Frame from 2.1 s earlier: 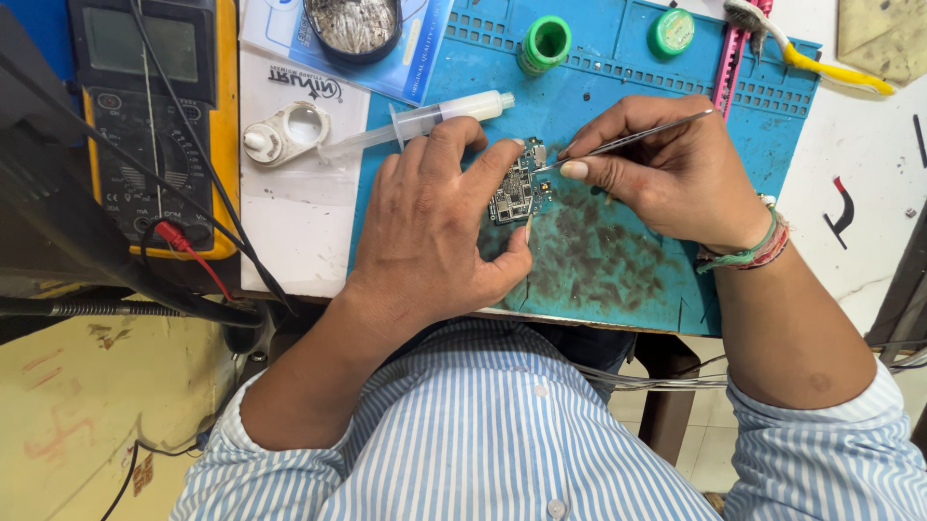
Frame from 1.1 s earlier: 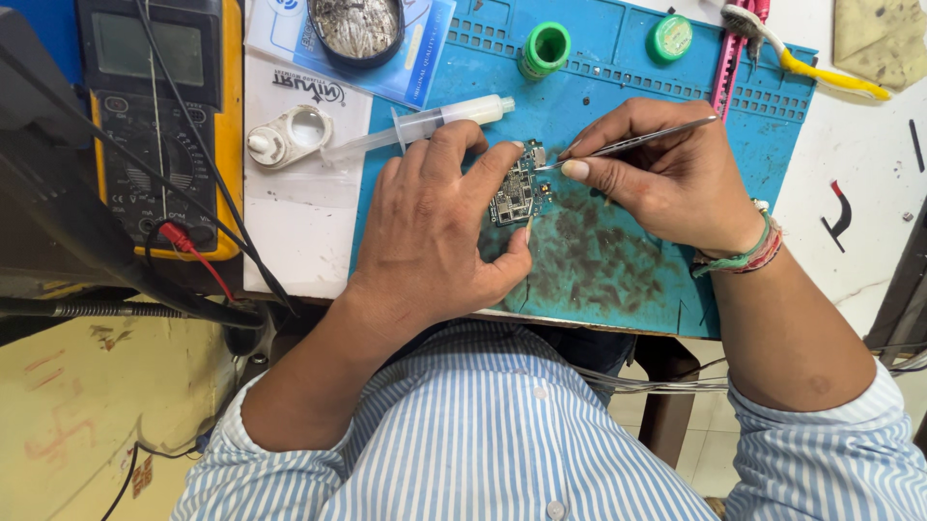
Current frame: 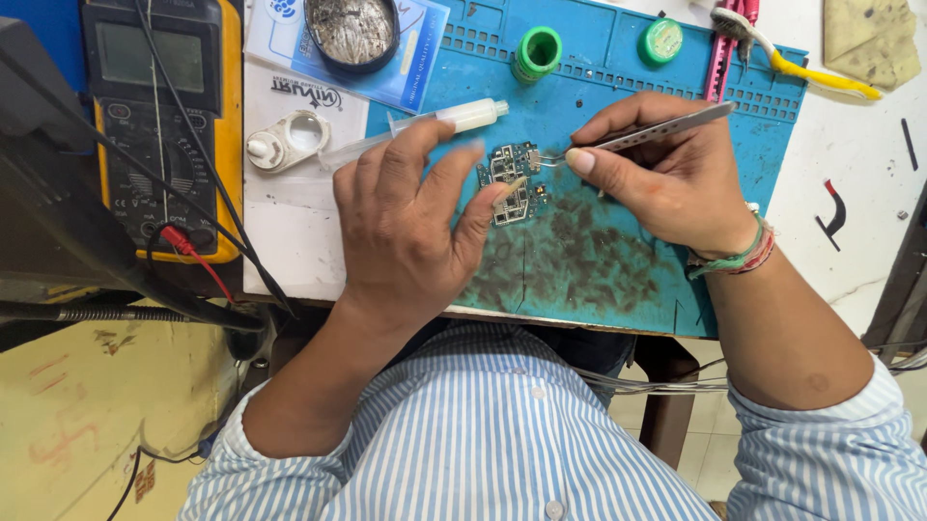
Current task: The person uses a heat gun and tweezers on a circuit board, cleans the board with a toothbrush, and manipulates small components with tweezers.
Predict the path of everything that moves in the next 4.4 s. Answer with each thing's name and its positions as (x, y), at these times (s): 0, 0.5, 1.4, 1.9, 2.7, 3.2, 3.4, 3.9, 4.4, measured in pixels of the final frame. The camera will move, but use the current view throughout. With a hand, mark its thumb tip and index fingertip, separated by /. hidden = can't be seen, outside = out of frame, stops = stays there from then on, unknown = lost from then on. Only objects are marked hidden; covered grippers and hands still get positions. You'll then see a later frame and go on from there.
metal tweezers: (642, 136) (624, 155) stops
left hand: (511, 197)/(477, 156) (518, 231)/(495, 158) stops
right hand: (580, 164)/(585, 148) (566, 181)/(572, 167) stops

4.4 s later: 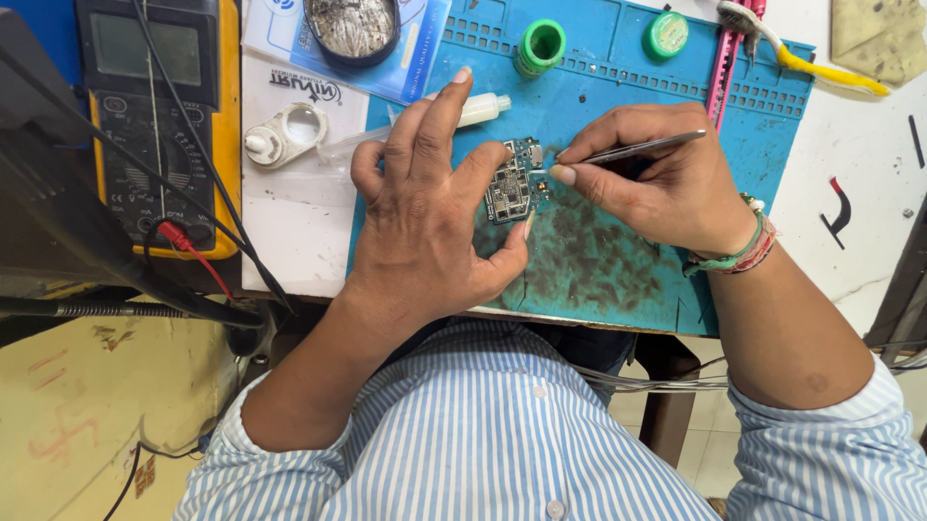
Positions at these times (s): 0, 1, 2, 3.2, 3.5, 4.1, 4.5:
metal tweezers: (623, 152) (625, 152) (620, 159) (646, 156) (630, 160) (619, 157) (618, 158)
clear plastic syringe with white paste: (426, 123) (426, 123) (426, 123) (426, 117) (420, 103) stops
left hand: (518, 230)/(494, 158) (518, 229)/(495, 157) (517, 230)/(493, 158) (525, 220)/(492, 209) (530, 233)/(493, 156) stops

